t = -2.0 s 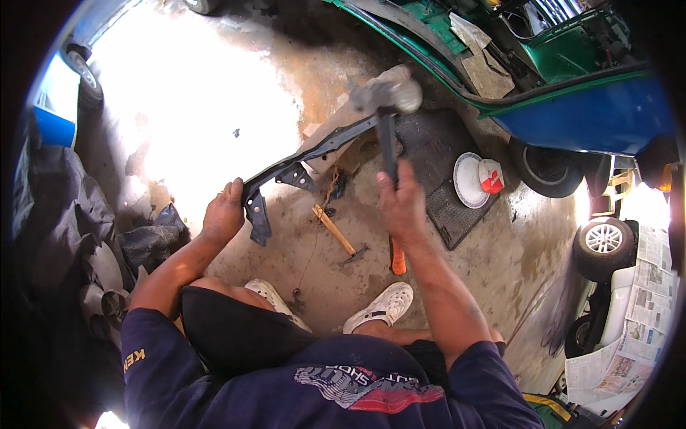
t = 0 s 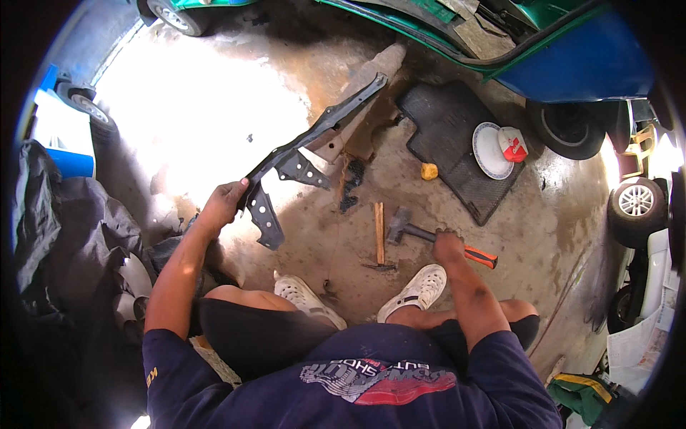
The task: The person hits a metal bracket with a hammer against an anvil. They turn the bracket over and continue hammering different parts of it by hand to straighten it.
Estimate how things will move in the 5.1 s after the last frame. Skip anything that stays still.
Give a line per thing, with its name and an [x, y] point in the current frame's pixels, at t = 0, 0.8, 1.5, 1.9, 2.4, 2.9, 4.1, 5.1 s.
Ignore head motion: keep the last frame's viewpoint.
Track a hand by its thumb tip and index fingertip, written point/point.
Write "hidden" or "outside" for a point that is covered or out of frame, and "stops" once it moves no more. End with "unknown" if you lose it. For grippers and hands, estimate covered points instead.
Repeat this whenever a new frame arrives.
dark metal bracket: [300, 143] [311, 119] [313, 117] [319, 126] [261, 115] [259, 140] [328, 106] [356, 156]
claw hammer with wooden handle: [379, 236] [379, 236] [379, 236] [385, 230] [397, 250] [399, 230] [411, 204] [390, 222]
left hand: [247, 179]/[248, 200] [261, 176]/[265, 198] [267, 173]/[274, 191] [264, 183]/[269, 200] [223, 180]/[230, 192] [242, 212]/[249, 222] [313, 190]/[321, 207] [215, 144]/[279, 128]
right hand: [438, 244]/[438, 234] [461, 288]/[473, 291] [398, 266]/[390, 257] [377, 256]/[374, 251] [385, 259]/[386, 257] [396, 237]/[400, 236] [426, 218]/[422, 209] [434, 203]/[439, 182]

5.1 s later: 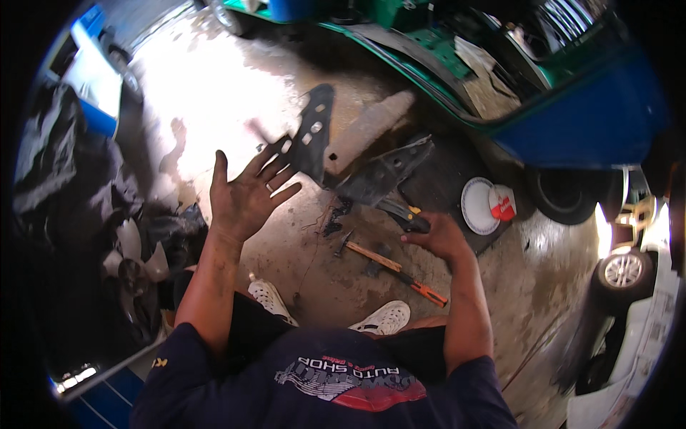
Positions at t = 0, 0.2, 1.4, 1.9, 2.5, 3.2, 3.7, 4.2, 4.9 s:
dark metal bracket: [343, 188] [296, 205] [328, 201] [297, 169] [316, 179] [319, 179] [318, 182] [307, 186] [303, 197]
claw hammer with wooden handle: [371, 254] [371, 254] hidden [368, 252] [380, 175] [356, 169] [341, 183] [331, 182] [337, 180]
left hand: [226, 152]/[281, 150] [232, 155]/[251, 147] [347, 251]/[354, 244] [292, 198]/[295, 205] [309, 201]/[305, 212] [313, 198]/[310, 210] [311, 202]/[306, 214] [297, 214]/[293, 226] [295, 229]/[288, 238]
right hand: [403, 243]/[413, 226] [361, 267]/[372, 256] [350, 277]/[331, 284] [374, 268]/[381, 259] [377, 215]/[389, 188] [351, 217]/[350, 185] [343, 213]/[346, 183] [340, 209]/[341, 179] [338, 209]/[345, 180]

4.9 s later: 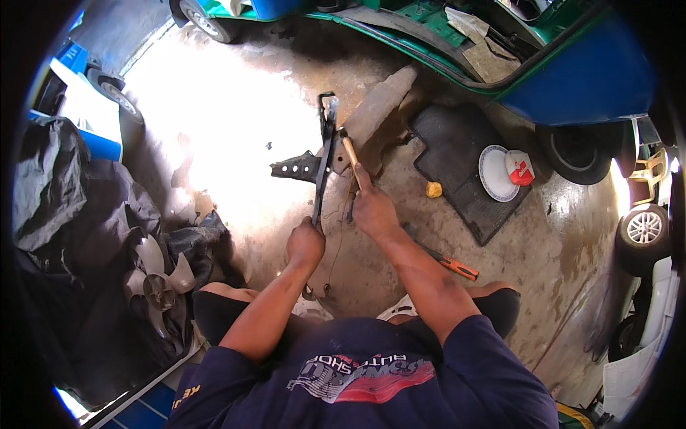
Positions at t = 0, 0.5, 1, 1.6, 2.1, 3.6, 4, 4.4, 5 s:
dark metal bracket: [322, 184] [329, 177] [326, 168] [339, 166] [339, 165] [361, 153] [361, 154] [360, 150] [367, 153]
claw hammer with wooden handle: [354, 163] [395, 160] [391, 175] [434, 72] [373, 90] [359, 88] [367, 130] [374, 134] [377, 149]
left hand: [318, 218]/[313, 228] [329, 195]/[330, 211] [328, 181]/[327, 200] [335, 182]/[341, 203] [339, 179]/[344, 202] [370, 165]/[383, 185] [371, 166]/[382, 184] [371, 161]/[385, 177] [373, 159]/[387, 177]
right hand: [360, 191]/[363, 161] [390, 191]/[399, 167] [393, 206]/[394, 194] [391, 148]/[395, 120] [373, 139]/[376, 130] [376, 114]/[387, 115] [387, 151]/[395, 149] [395, 156]/[401, 153] [398, 158]/[407, 157]

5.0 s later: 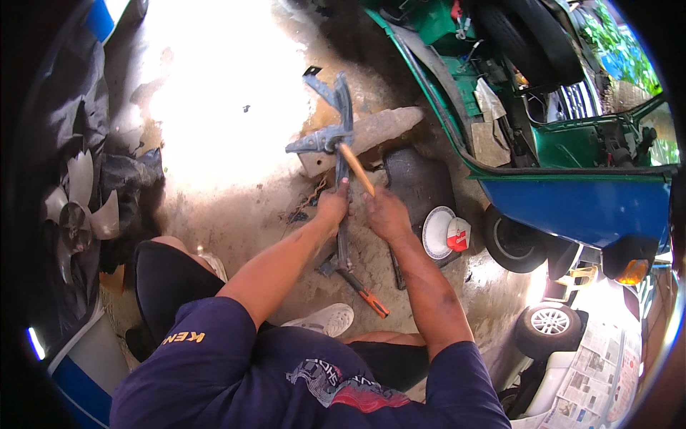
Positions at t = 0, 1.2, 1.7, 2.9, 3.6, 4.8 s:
dark metal bracket: [342, 166] [324, 166] [326, 164] [328, 166] [310, 132] [318, 170]
claw hammer with wooden handle: [357, 169] [422, 158] [423, 164] [366, 163] [449, 196] [363, 149]
left hand: [345, 175]/[349, 197] [321, 185]/[323, 202] [324, 185]/[325, 203] [326, 187]/[326, 202] [292, 180]/[277, 166] [318, 210]/[296, 198]
right hand: [374, 187]/[380, 189] [399, 193]/[390, 198] [393, 193]/[383, 194] [364, 187]/[365, 192] [436, 213]/[422, 218] [366, 186]/[373, 186]

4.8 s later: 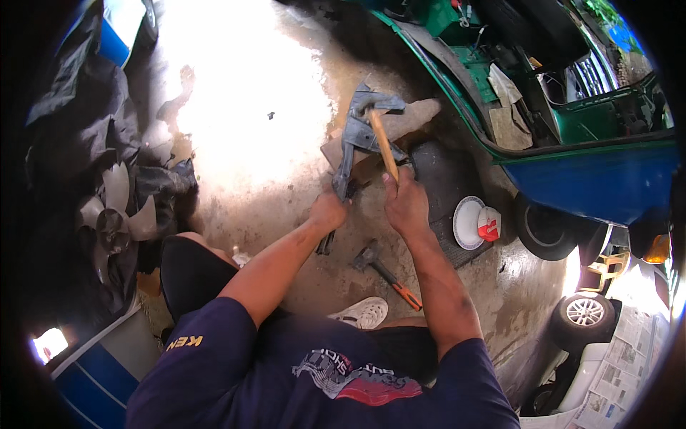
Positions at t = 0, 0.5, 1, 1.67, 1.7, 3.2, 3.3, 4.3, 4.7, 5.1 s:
dark metal bracket: [345, 169] [341, 171] [339, 172] [326, 177] [325, 177] [324, 182] [319, 177] [390, 129] [414, 175] [420, 241]
claw hammer with wooden handle: [384, 146] [380, 145] [396, 135] [373, 168] [368, 172] [369, 157] [407, 158] [385, 238] [396, 238] hidden
left hand: [347, 207]/[326, 197] [343, 201]/[325, 189] [341, 206]/[322, 194] [327, 217]/[309, 204] [325, 218]/[308, 205] [323, 217]/[310, 202] [321, 218]/[309, 201] [342, 252]/[359, 223] [341, 283]/[360, 259] [327, 291]/[345, 269]
right hand: [389, 180]/[396, 180] [381, 171]/[388, 176] [388, 169]/[396, 169] [373, 186]/[381, 188] [367, 189]/[376, 192] [368, 183]/[379, 184] [391, 195]/[398, 192] [383, 252]/[385, 246] [496, 201]/[478, 184] [509, 210]/[492, 209]

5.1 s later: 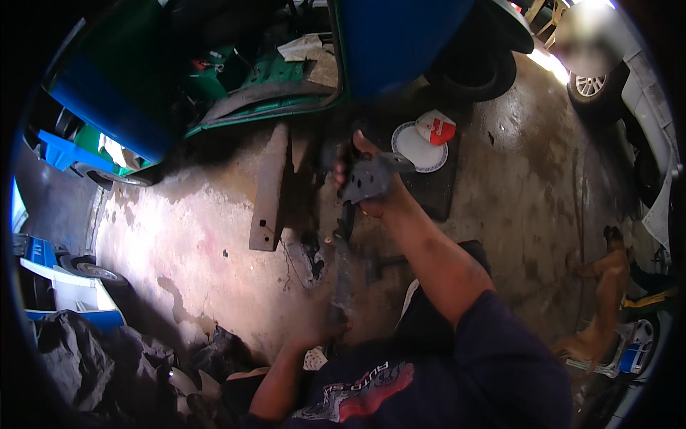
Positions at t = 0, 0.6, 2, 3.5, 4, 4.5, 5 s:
dark metal bracket: [343, 236] [338, 253] [270, 263] [246, 253] [266, 239] [261, 257] [269, 260]
left hand: [344, 326]/[343, 298] [356, 323]/[352, 314] [243, 258]/[271, 246] [251, 273]/[256, 280] [279, 259]/[288, 260] [262, 258]/[273, 264] [272, 258]/[281, 265]
right hand: [360, 132]/[346, 154] [342, 146]/[331, 172] [295, 220]/[296, 231] [295, 282]/[297, 270] [314, 275]/[318, 263] [305, 281]/[310, 269] [311, 279]/[318, 269]

